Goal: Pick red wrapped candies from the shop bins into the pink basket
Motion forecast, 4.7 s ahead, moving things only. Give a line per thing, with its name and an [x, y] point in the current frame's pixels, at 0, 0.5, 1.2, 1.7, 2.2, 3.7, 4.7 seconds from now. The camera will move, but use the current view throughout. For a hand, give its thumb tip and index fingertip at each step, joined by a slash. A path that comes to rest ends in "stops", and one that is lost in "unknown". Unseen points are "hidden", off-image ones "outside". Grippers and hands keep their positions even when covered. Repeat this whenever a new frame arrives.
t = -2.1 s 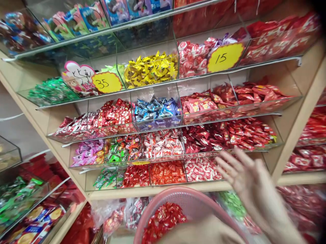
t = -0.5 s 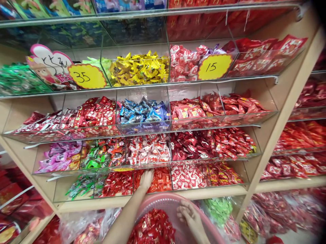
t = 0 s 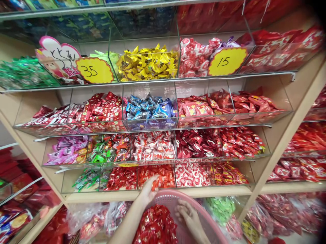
pink plastic basket: [171, 226] [172, 235] stops
handful of red wrapped candies: [155, 186] [168, 218] [161, 219] [166, 220] [166, 216] [170, 218] [166, 225]
left hand: [158, 176]/[160, 177] [168, 204]/[167, 199] [159, 205]/[159, 200] [159, 207]/[163, 202] [162, 208]/[163, 203] [158, 206]/[166, 204] [141, 196]/[141, 194]
right hand: [178, 205]/[177, 202] [173, 209]/[172, 213] [182, 214]/[184, 221] [177, 211]/[173, 210] [167, 221]/[167, 216] [179, 223]/[168, 206] [191, 227]/[183, 218]

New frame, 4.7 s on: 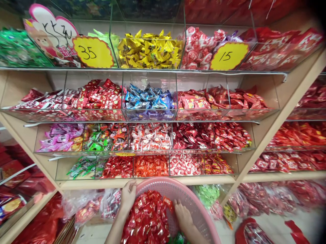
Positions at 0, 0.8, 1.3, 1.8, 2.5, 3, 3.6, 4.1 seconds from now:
pink plastic basket: [166, 217] [163, 222] [162, 218] [159, 214] [157, 212] [156, 209] [157, 211] [159, 214]
few red wrapped candies: hidden hidden hidden hidden hidden hidden [152, 169] [158, 164]
left hand: [136, 183]/[137, 181] [138, 188]/[137, 193] [123, 209]/[123, 216] [141, 182]/[140, 190] [141, 185]/[140, 192] [141, 185]/[140, 194] [141, 185]/[141, 191] [142, 185]/[142, 190]
right hand: [181, 209]/[174, 203] [202, 212]/[199, 203] [184, 196]/[181, 187] [180, 196]/[178, 185] [147, 171]/[155, 161] [146, 176]/[150, 164] [151, 171]/[150, 165] [156, 163]/[156, 162]

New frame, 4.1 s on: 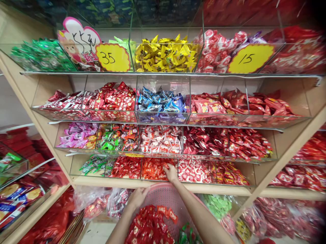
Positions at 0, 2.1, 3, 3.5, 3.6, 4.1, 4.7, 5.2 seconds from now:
pink plastic basket: [166, 219] [168, 222] [165, 218] [165, 218] [166, 218] [166, 219] [167, 222] [170, 225]
few red wrapped candies: [166, 167] [162, 208] [162, 208] [162, 208] [162, 208] [162, 208] [162, 208] hidden
few red wrapped candies: hidden hidden hidden [160, 174] [159, 174] [160, 173] [167, 172] [174, 207]
right hand: [163, 166]/[163, 165] [171, 213]/[175, 213] [156, 178]/[159, 173] [157, 178]/[160, 173] [157, 178]/[160, 173] [157, 176]/[159, 173] [164, 171]/[164, 169] [174, 211]/[171, 205]

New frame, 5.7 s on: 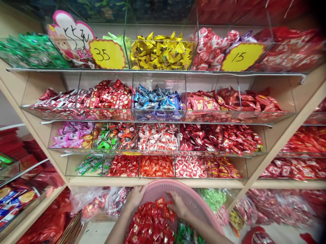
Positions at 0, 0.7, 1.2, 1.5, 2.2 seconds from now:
left hand: [147, 185]/[147, 189] [147, 185]/[147, 189] [147, 185]/[146, 189] [147, 185]/[146, 191] [144, 187]/[142, 195]
right hand: [170, 206]/[166, 194] [166, 199]/[168, 199] [167, 200]/[166, 201] [168, 193]/[167, 193] [148, 172]/[146, 165]

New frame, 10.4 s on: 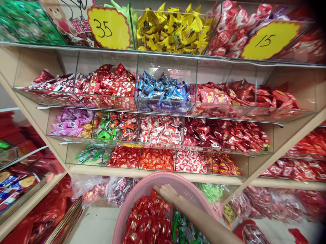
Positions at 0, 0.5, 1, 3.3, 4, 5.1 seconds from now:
right hand: [158, 195]/[155, 190] [156, 183]/[156, 183] [159, 162]/[161, 161] [169, 186]/[169, 186] [166, 159]/[164, 151] [162, 158]/[163, 154]

